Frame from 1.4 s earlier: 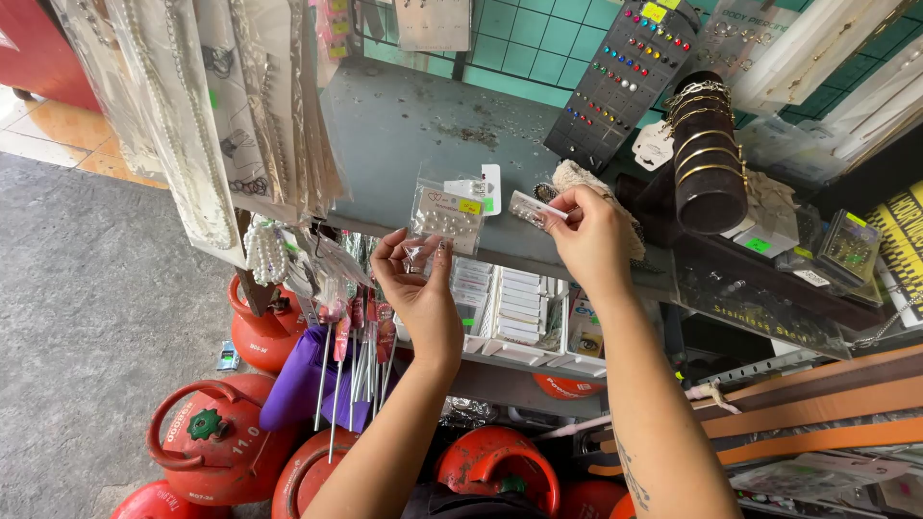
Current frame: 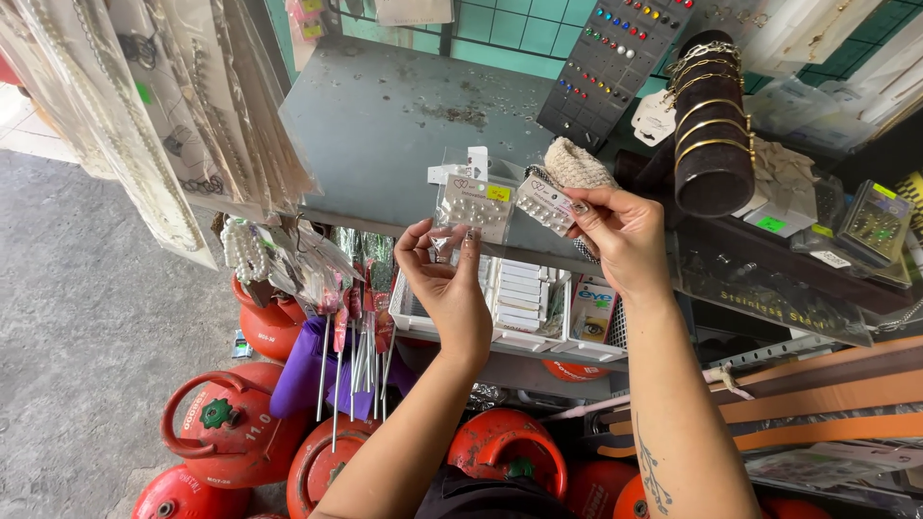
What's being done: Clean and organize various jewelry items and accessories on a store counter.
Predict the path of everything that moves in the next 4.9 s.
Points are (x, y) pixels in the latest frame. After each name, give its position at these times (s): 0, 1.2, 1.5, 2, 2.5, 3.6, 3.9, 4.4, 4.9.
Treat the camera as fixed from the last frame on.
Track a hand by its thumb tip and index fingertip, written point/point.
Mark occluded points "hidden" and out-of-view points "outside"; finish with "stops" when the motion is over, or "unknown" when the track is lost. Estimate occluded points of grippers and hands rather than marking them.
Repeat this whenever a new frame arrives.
pearl earring pack in clear bag with yellow sticker: (475, 209) (483, 215) (482, 215) (480, 226) (505, 238) (575, 387) (575, 397) (585, 403) (555, 282)
small white stud earring card: (547, 203) (546, 228) (546, 229) (527, 203) (518, 200) stops
left hand: (475, 237)/(430, 223) (484, 245)/(436, 229) (485, 246)/(435, 230) (475, 255)/(417, 229) (491, 271)/(440, 241) (546, 386)/(536, 380) (549, 395)/(542, 390) (552, 400)/(551, 384) (533, 302)/(519, 275)
right hand: (575, 208)/(567, 195) (571, 221)/(564, 208) (574, 223)/(566, 209) (551, 199)/(551, 187) (522, 259)/(527, 224) (596, 403)/(634, 380) (641, 446)/(644, 414) (647, 448)/(661, 422) (570, 297)/(614, 253)

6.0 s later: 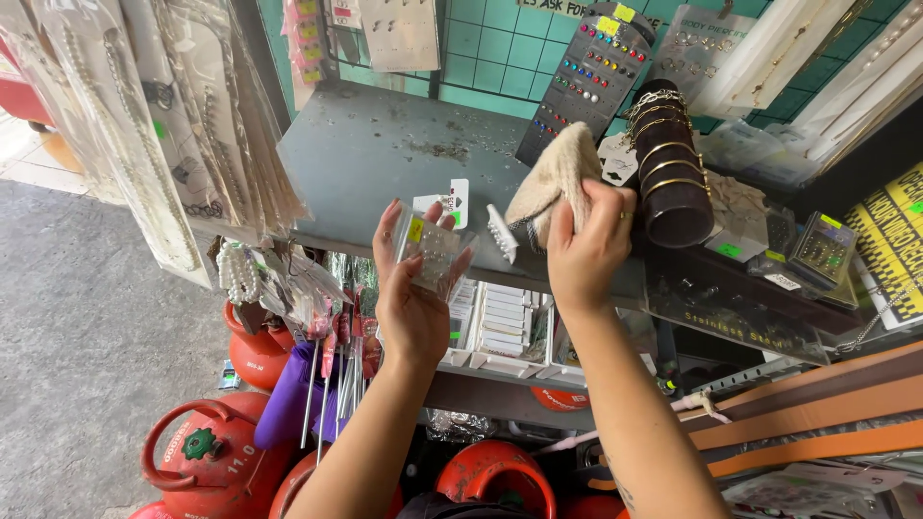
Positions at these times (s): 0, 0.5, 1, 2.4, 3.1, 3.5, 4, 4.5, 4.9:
pearl earring pack in clear bag with yellow sticker: (431, 254) (438, 253) hidden (397, 160) stops
white earring card with green sticker: (451, 205) (451, 205) (451, 205) (451, 205) (477, 215) (496, 223) (500, 225) (505, 228) (509, 231)
beige knitted cloth: (555, 180) (601, 91) (504, 247) (506, 321) (517, 225) (593, 219) (502, 268) (511, 254) (520, 299)
left hand: (416, 262)/(395, 204) (406, 247)/(397, 206) (476, 290)/(486, 240) (480, 240)/(475, 180) (484, 197)/(505, 175) (448, 192)/(486, 197) (485, 198)/(505, 194) (451, 212)/(540, 197) (427, 207)/(529, 179)
right hand: (570, 197)/(587, 185) (634, 109)/(668, 98) (514, 249)/(495, 219) (533, 275)/(501, 270) (519, 229)/(529, 205) (610, 202)/(631, 178) (491, 248)/(504, 222) (517, 256)/(520, 234) (515, 303)/(515, 282)

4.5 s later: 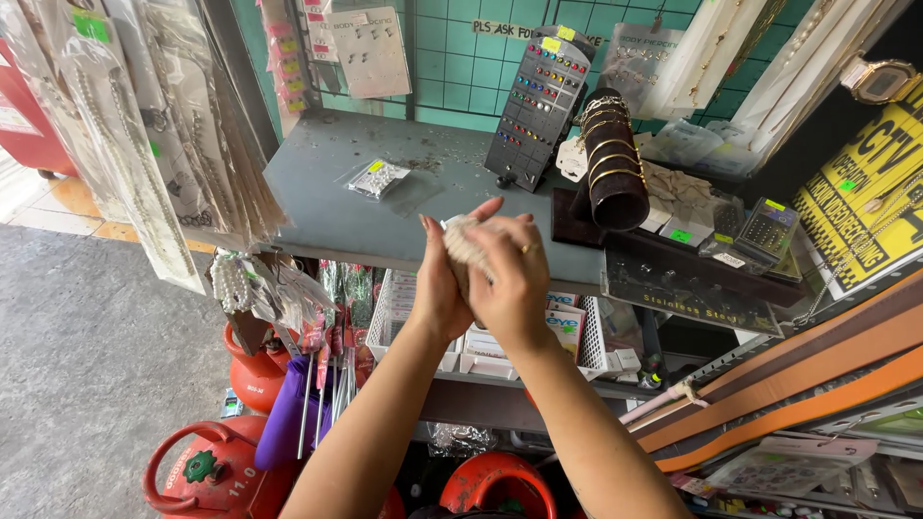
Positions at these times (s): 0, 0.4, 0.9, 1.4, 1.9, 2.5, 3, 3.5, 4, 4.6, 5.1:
pearl earring pack in clear bag with yellow sticker: (378, 179) (378, 179) (378, 179) (378, 179) (378, 179) (378, 179) (376, 163) (368, 149) (386, 177) (432, 192) (446, 201)
white earring card with green sticker: (467, 229) (469, 230) (458, 197) outside hidden hidden hidden hidden hidden hidden hidden
beige knitted cloth: (466, 245) (477, 285) (504, 259) (495, 262) (496, 258) (509, 244) (513, 225) (486, 182) (471, 194) (507, 238) (509, 238)
left hand: (418, 216)/(498, 201) (395, 211)/(485, 186) (447, 197)/(453, 173) outside outside (405, 112)/(380, 90) (400, 182)/(354, 146) (391, 143)/(363, 131) (412, 182)/(389, 147) (436, 199)/(428, 170) (452, 205)/(448, 191)
right hand: (475, 250)/(473, 228) (478, 293)/(473, 272) (517, 247)/(524, 230) (503, 247)/(506, 227) (504, 243)/(508, 224) (514, 224)/(519, 208) (544, 208)/(534, 189) (529, 158)/(521, 134) (487, 145)/(472, 144) (517, 207)/(506, 200) (502, 223)/(503, 208)

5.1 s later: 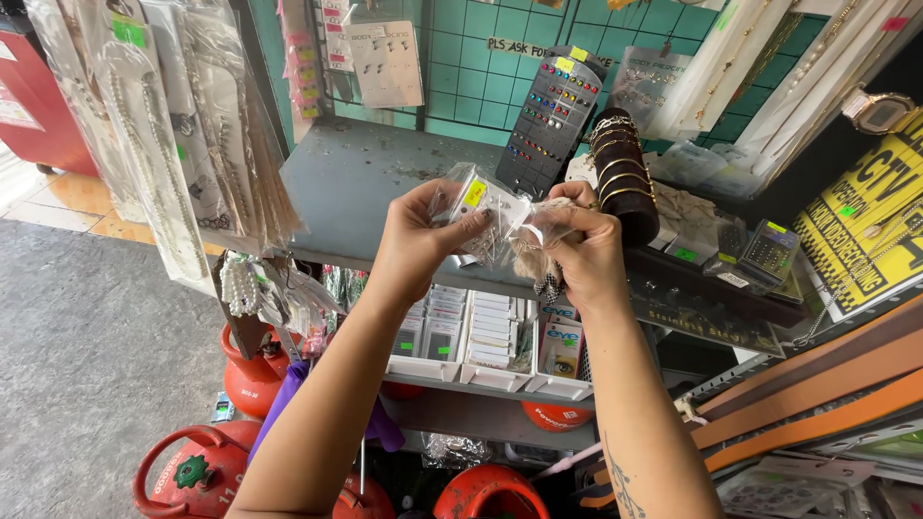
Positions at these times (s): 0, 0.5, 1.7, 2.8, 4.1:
beige knitted cloth: (538, 251) (530, 263) (533, 269) (521, 271) (519, 265)
left hand: (486, 216)/(481, 203) (439, 177)/(459, 192) (457, 179)/(457, 156) (457, 191)/(492, 195) (471, 206)/(487, 195)

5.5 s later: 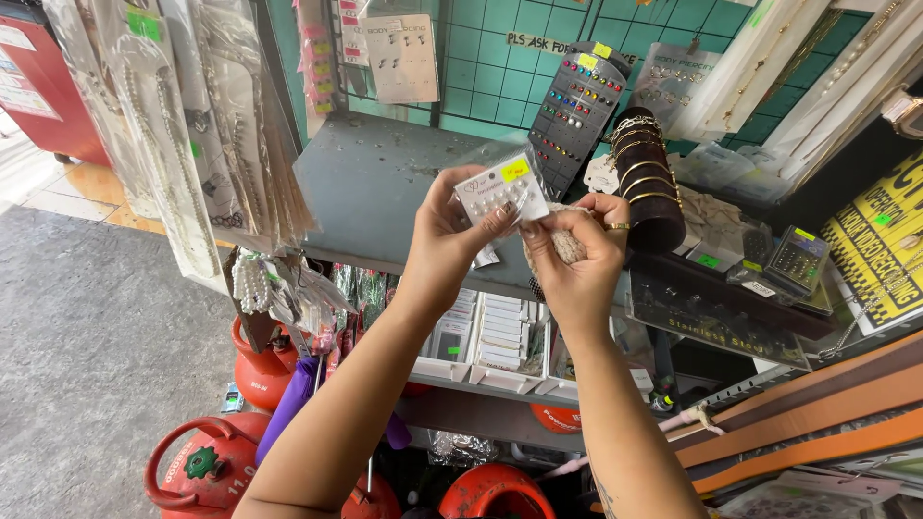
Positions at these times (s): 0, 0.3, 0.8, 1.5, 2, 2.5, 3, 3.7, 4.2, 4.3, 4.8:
pearl earring pack in clear bag with yellow sticker: (502, 193) (500, 157) outside outside outside (460, 51) (513, 256) (514, 298) (474, 267) (478, 271) (493, 297)
beige knitted cloth: (557, 244) (549, 221) (520, 237) (511, 238) (516, 239) (540, 232) (599, 284) (590, 270) (625, 322) (604, 329) (543, 371)
left hand: (507, 213)/(489, 175) (495, 176)/(468, 138) outside outside outside (445, 81)/(449, 33) (495, 197)/(518, 246) (515, 239)/(535, 260) (475, 208)/(495, 242) (480, 210)/(502, 245) (465, 242)/(495, 251)
right hand: (521, 226)/(541, 225) (517, 207)/(536, 194) (498, 230)/(511, 213) (492, 233)/(502, 216) (499, 235)/(507, 219) (521, 225)/(541, 200) (549, 282)/(571, 269) (537, 292)/(580, 255) (592, 311)/(601, 291) (567, 324)/(587, 288) (496, 381)/(536, 316)

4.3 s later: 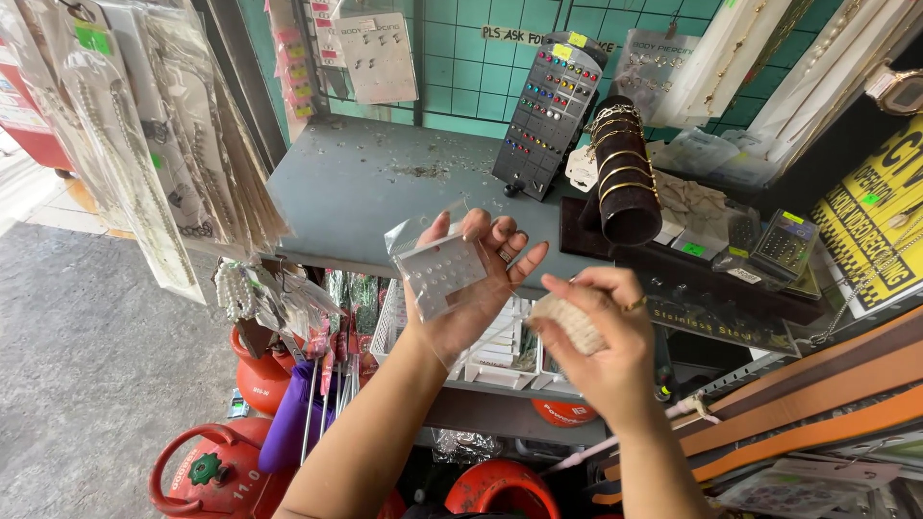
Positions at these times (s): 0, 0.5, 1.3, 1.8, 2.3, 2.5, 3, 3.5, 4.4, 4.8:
pearl earring pack in clear bag with yellow sticker: (441, 271) (455, 297) (490, 299) (492, 295) (505, 283) (505, 278) (513, 266) (518, 264) (528, 283) (525, 285)
beige knitted cloth: (571, 323) (508, 368) (565, 329) (568, 354) (567, 345) (564, 338) (560, 323) (572, 321) (567, 329) (566, 354)
left hand: (440, 210)/(463, 244) (423, 243)/(455, 251) (385, 258)/(502, 234) (482, 277)/(450, 230) (492, 302)/(488, 300) (494, 289)/(494, 287) (497, 283)/(498, 283) (519, 301)/(514, 301) (534, 325)/(514, 299) (526, 313)/(513, 289)
right hand: (535, 320)/(551, 282) (462, 381)/(499, 314) (547, 300)/(560, 297) (522, 353)/(533, 343) (536, 329)/(545, 323) (532, 323)/(535, 315) (527, 310)/(533, 302) (536, 299)/(559, 292) (534, 322)/(562, 289) (536, 356)/(570, 294)

